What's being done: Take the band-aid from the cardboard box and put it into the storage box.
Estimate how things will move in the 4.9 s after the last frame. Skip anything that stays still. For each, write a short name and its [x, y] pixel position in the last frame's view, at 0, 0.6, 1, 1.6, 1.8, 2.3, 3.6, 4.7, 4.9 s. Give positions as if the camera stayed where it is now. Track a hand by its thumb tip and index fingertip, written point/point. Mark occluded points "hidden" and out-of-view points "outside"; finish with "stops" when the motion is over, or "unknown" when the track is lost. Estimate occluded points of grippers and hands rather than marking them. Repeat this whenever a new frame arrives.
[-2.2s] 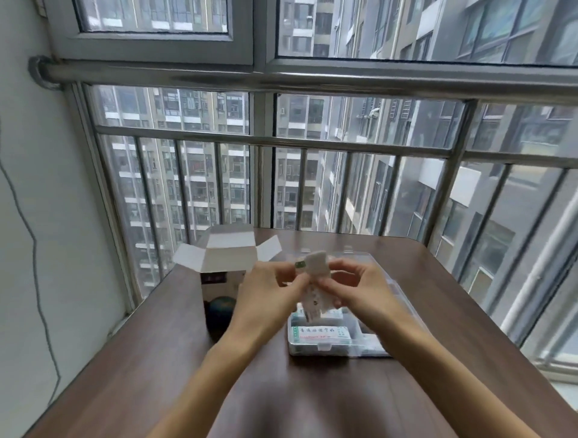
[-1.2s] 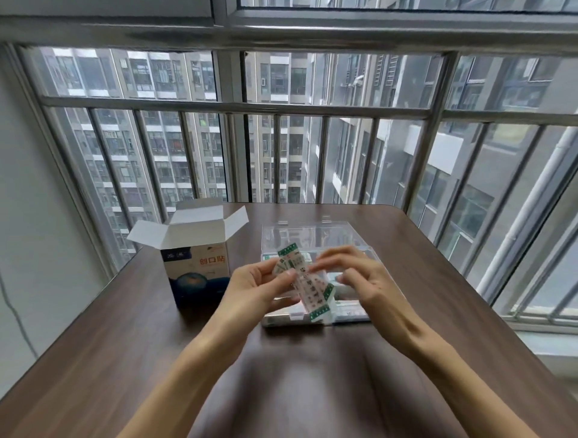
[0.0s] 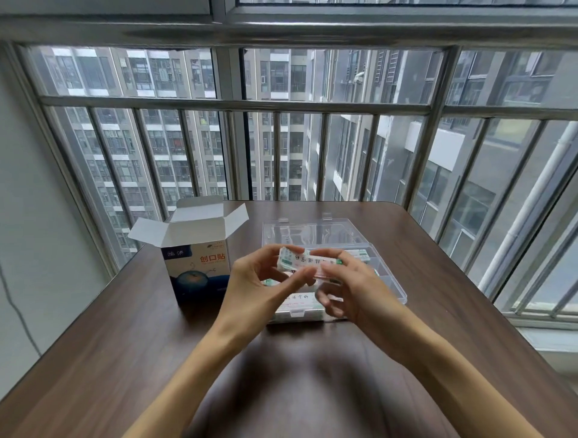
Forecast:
blue and white cardboard band-aid box: [197, 263] [197, 263] [197, 263] [197, 263] [197, 263] [197, 263] [197, 259] [189, 254] [186, 265]
bunch of white and green band-aids: [309, 265] [356, 290] [365, 303] stops
left hand: [316, 271]/[310, 253] [345, 279]/[353, 281] [364, 302]/[356, 295] [349, 313]/[352, 295] [349, 312]/[350, 296] [348, 308]/[352, 296] [175, 243]/[176, 239] [165, 235]/[164, 216] [143, 233]/[146, 220]
right hand: [315, 266]/[306, 260] [370, 289]/[357, 286] [362, 295]/[355, 292] [371, 297]/[366, 293] [372, 296]/[375, 289] [388, 293]/[400, 294] [218, 292]/[214, 293] [194, 249]/[200, 249] [187, 235]/[197, 238]

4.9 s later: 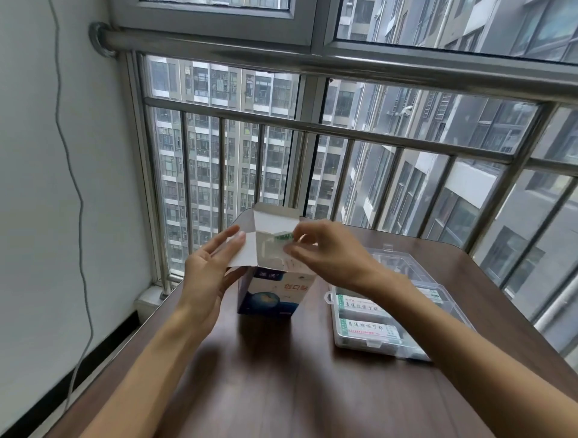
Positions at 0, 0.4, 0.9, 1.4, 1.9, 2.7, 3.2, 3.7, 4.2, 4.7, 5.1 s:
bunch of white and green band-aids: [283, 242] [297, 230] [382, 259] [422, 286] [390, 311] [403, 302] [439, 302] [443, 335] [442, 345] stops
left hand: [243, 237]/[244, 224] [230, 235]/[225, 224] [381, 252]/[370, 265] [381, 297]/[398, 296] [379, 300]/[393, 308] [371, 264]/[386, 283] [419, 298]/[428, 289] [422, 327]/[430, 332] [432, 358]/[423, 339] [425, 354]/[425, 338] [425, 351]/[420, 333]
right hand: [283, 246]/[288, 250] [297, 223]/[294, 224] [377, 254]/[365, 252] [439, 274]/[439, 262] [394, 310]/[382, 303] [397, 290]/[387, 289] [438, 300]/[430, 290] [449, 337]/[434, 334] [434, 330]/[426, 323] [438, 337]/[440, 327] [456, 343]/[484, 350]

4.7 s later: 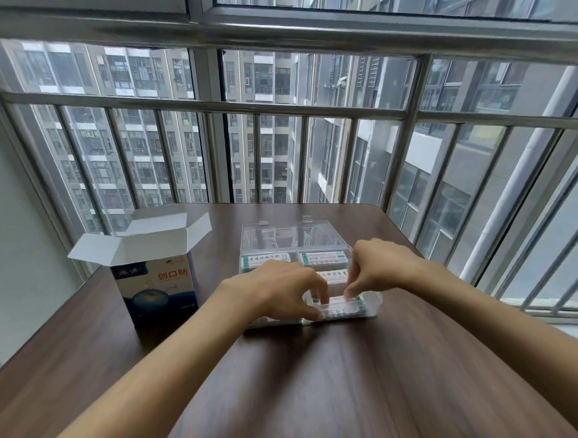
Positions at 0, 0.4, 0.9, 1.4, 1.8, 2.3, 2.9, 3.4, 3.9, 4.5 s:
blue and white cardboard band-aid box: [154, 281] [154, 281] [154, 281] [154, 281] [150, 256] [169, 259] [148, 252] [157, 275] stops
bunch of white and green band-aids: hidden hidden hidden hidden hidden hidden [149, 252] [182, 230] [284, 268] [294, 289]
left hand: [326, 315]/[330, 299] [326, 312]/[325, 296] [331, 310]/[326, 278] [117, 236]/[85, 219] [109, 249]/[100, 230] [132, 262]/[131, 245] [118, 244]/[115, 235] [89, 222]/[85, 227] [284, 252]/[282, 262] [290, 276]/[294, 272]
right hand: [340, 295]/[344, 285] [358, 297]/[377, 298] [354, 281]/[369, 289] [169, 256]/[162, 217] [177, 272]/[176, 276] [175, 275]/[176, 266] [152, 237]/[159, 243] [176, 234]/[169, 232] [276, 267]/[270, 275] [296, 295]/[292, 273]

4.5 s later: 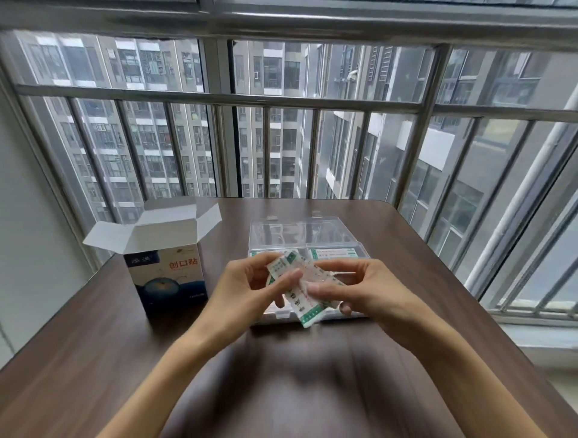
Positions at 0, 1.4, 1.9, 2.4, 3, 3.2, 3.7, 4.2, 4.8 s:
bunch of white and green band-aids: [303, 286] [286, 252] [331, 238] [337, 242] [350, 261] [349, 281] [346, 296] stops
left hand: [299, 272]/[303, 268] [249, 221]/[273, 255] [326, 249]/[328, 238] [325, 247]/[327, 225] [324, 258]/[343, 243] [348, 270]/[343, 268] [336, 303]/[339, 271] [335, 301]/[337, 286] [331, 305]/[333, 295]
right hand: [306, 292]/[301, 269] [288, 261]/[277, 250] [339, 239]/[326, 237] [346, 242]/[331, 236] [349, 254]/[354, 235] [352, 270]/[350, 261] [352, 290]/[352, 287] [336, 296]/[341, 291] [363, 291]/[381, 297]

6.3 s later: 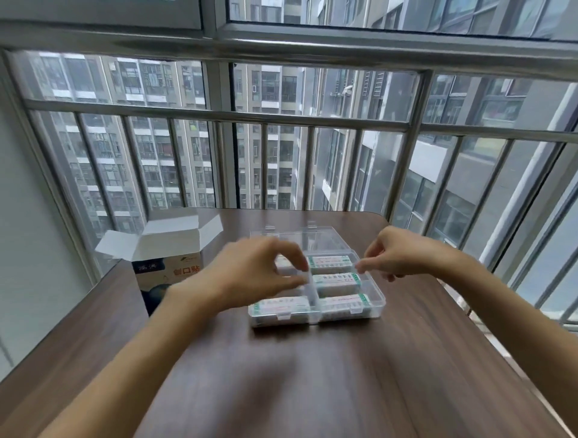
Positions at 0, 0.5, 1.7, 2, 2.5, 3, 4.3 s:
blue and white cardboard band-aid box: [169, 274] [169, 274] [171, 266] [172, 266] [183, 277] stops
bunch of white and green band-aids: hidden hidden hidden hidden [155, 247] [204, 211] [303, 263]
left hand: [313, 280]/[312, 271] [132, 233]/[97, 232] [142, 243]/[151, 238] [142, 244]/[151, 241] [133, 245]/[143, 265] [89, 228]/[98, 241] [283, 259]/[290, 265]
right hand: [351, 265]/[359, 273] [180, 252]/[164, 187] [180, 277]/[165, 269] [178, 278]/[180, 280] [158, 262]/[162, 271] [191, 211]/[178, 215] [294, 265]/[289, 267]

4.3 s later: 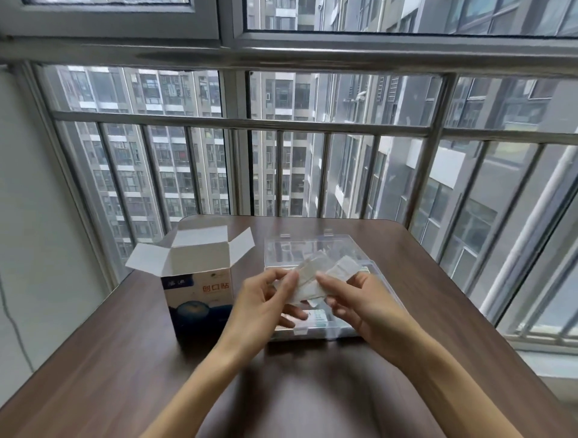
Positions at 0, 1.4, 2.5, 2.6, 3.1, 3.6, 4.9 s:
bunch of white and green band-aids: [322, 275] [328, 291] [364, 316] [365, 315] [365, 318] [369, 317] [340, 322]
left hand: [301, 271]/[308, 278] [301, 267]/[316, 280] [355, 309]/[353, 305] [354, 309]/[353, 305] [366, 327]/[352, 309] [358, 323]/[355, 297] [176, 260]/[175, 266]
right hand: [312, 277]/[307, 279] [309, 282]/[317, 280] [368, 309]/[362, 307] [371, 309]/[361, 306] [367, 312]/[360, 304] [384, 307]/[404, 309] [233, 300]/[219, 298]

